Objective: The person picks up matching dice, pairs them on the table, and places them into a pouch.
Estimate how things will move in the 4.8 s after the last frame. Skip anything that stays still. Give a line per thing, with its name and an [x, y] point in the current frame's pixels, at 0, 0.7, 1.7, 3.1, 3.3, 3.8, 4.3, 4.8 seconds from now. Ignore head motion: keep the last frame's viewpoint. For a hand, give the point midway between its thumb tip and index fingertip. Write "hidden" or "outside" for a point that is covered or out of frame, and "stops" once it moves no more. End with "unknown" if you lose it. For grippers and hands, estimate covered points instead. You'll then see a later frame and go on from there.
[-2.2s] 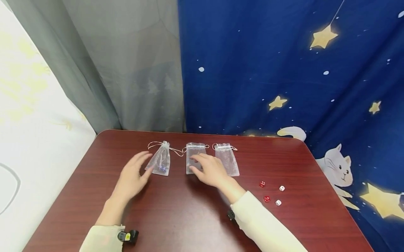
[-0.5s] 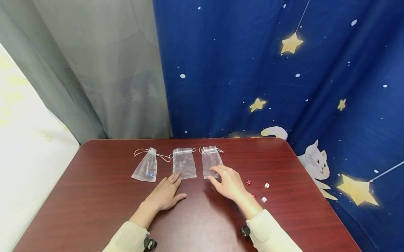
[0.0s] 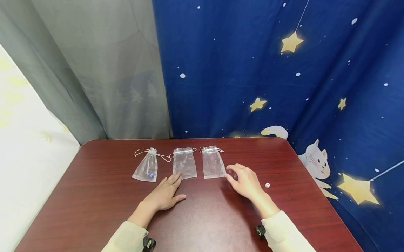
red die: [248, 182] [248, 182] [248, 182] [191, 200] [184, 206] [179, 214] stops
right hand: [223, 173] [249, 174] [243, 184] [184, 204] [178, 210] [174, 220] [175, 215] [203, 201]

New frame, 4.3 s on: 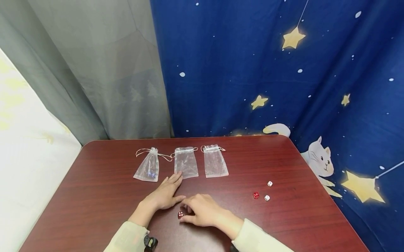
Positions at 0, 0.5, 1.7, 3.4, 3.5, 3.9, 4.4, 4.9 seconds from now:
red die: [256, 195] [256, 195] hidden [253, 188] [252, 187] [241, 189] [226, 193] [216, 195]
right hand: [177, 215] [205, 201] [248, 191] [245, 190] [245, 190] [234, 192] [220, 196] [209, 199]

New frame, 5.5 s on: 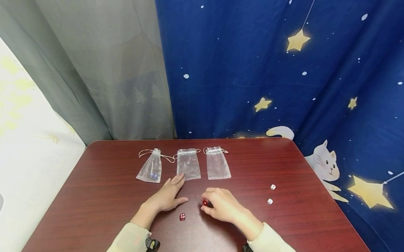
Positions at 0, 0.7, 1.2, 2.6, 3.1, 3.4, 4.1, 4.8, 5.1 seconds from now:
red die: [205, 203] [197, 209] [196, 214] stops
right hand: [200, 208] [191, 214] [189, 218] [187, 218] [187, 217] [188, 215] [192, 211] [194, 208] [195, 196]

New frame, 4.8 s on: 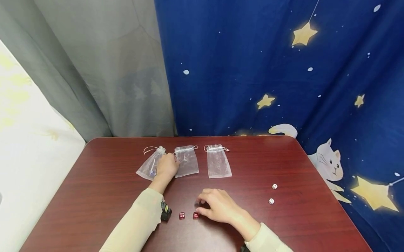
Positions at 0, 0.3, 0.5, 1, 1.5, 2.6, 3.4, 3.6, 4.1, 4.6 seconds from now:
sheer white drawstring pouch: [186, 161] [188, 162] [188, 158] [186, 148] [189, 149] [190, 169] [189, 173] stops
left hand: [174, 165] [175, 163] [175, 159] [172, 152] [175, 156] [177, 166] [173, 172] stops
right hand: [194, 208] [195, 196] [197, 189] [198, 187] [200, 174] [198, 169] [198, 171] [198, 179] [180, 208] [179, 219]

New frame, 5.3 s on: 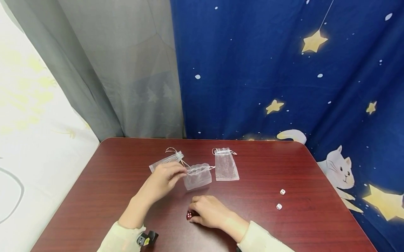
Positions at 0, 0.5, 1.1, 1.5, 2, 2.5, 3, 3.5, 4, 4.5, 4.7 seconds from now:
red die: [189, 216] [190, 210] [195, 191] [198, 174] [195, 169] [188, 193] stops
right hand: [187, 220] [188, 213] [191, 194] [194, 177] [193, 171] [192, 170] [200, 172] [206, 181] [199, 199] [197, 211] [197, 215]

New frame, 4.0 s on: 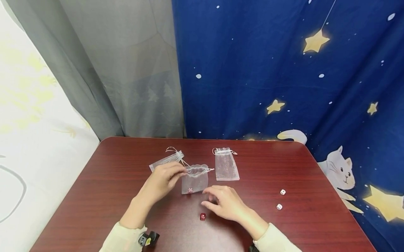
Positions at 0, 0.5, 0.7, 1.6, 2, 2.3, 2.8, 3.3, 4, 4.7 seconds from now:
red die: [203, 216] [203, 216] [203, 216] [203, 211] [207, 197] [213, 184] [217, 172] [211, 167] [202, 179] [194, 191]
right hand: [199, 199] [198, 211] [197, 215] [199, 215] [203, 201] [208, 187] [212, 176] [205, 170] [199, 170] [204, 176]

